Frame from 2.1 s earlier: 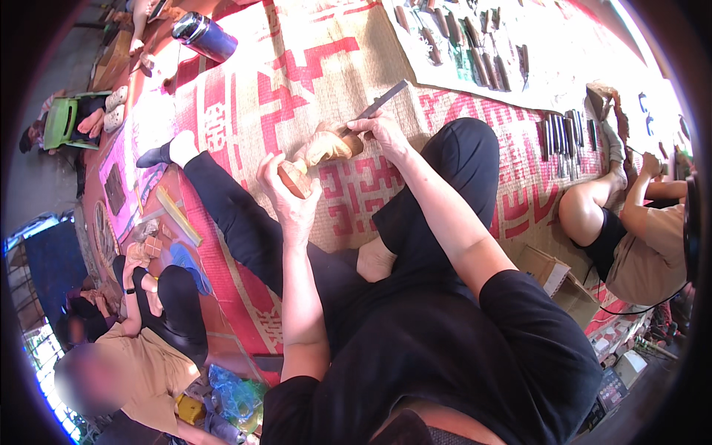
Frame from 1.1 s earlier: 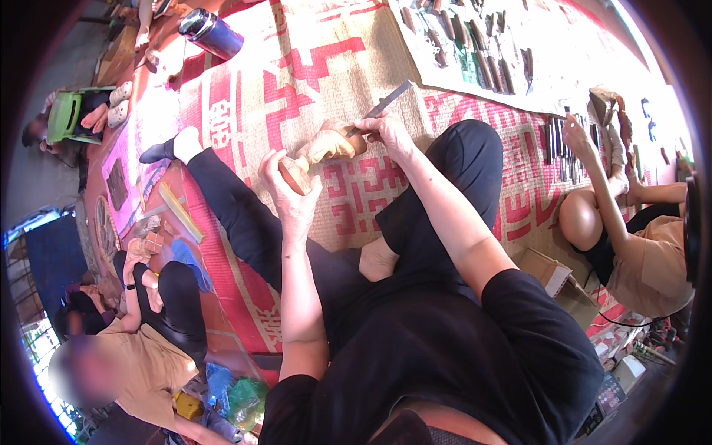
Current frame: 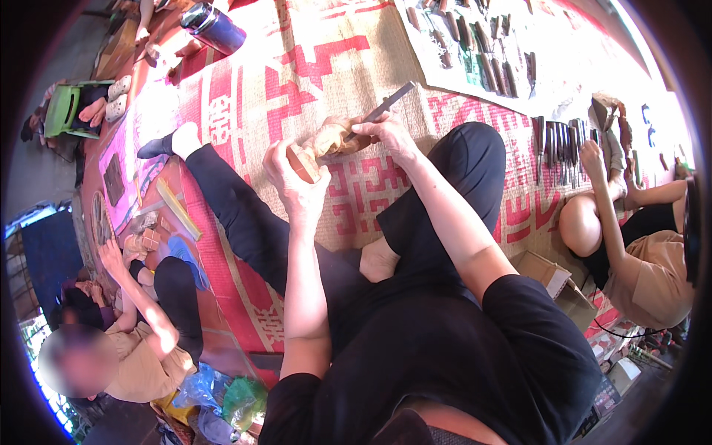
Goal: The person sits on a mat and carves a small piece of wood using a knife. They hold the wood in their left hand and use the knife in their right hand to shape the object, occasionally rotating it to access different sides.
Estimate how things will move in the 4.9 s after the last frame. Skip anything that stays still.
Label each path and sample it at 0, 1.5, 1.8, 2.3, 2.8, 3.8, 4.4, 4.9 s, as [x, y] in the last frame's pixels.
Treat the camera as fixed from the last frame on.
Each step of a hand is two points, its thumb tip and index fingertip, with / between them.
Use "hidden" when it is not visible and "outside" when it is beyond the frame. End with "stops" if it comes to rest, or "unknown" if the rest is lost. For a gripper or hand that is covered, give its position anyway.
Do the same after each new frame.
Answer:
left hand: [323, 170]/[291, 141] [320, 169]/[285, 141] [319, 168]/[283, 141] [317, 170]/[281, 144] [316, 171]/[279, 146] [316, 170]/[278, 145] [311, 167]/[271, 144] [309, 169]/[269, 147]

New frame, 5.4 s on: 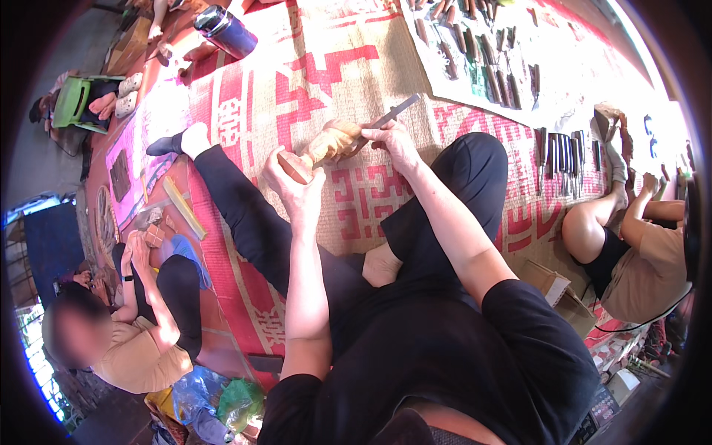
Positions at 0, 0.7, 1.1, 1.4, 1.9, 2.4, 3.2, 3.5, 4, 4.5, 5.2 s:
carved wooden figurine: [322, 148] [321, 147] [332, 150] [336, 168] [342, 157] stops
left hand: [317, 173]/[279, 149] [321, 169]/[281, 145] [338, 171]/[291, 131] [342, 173]/[294, 145] [343, 143]/[319, 124] [343, 144]/[318, 126] unknown

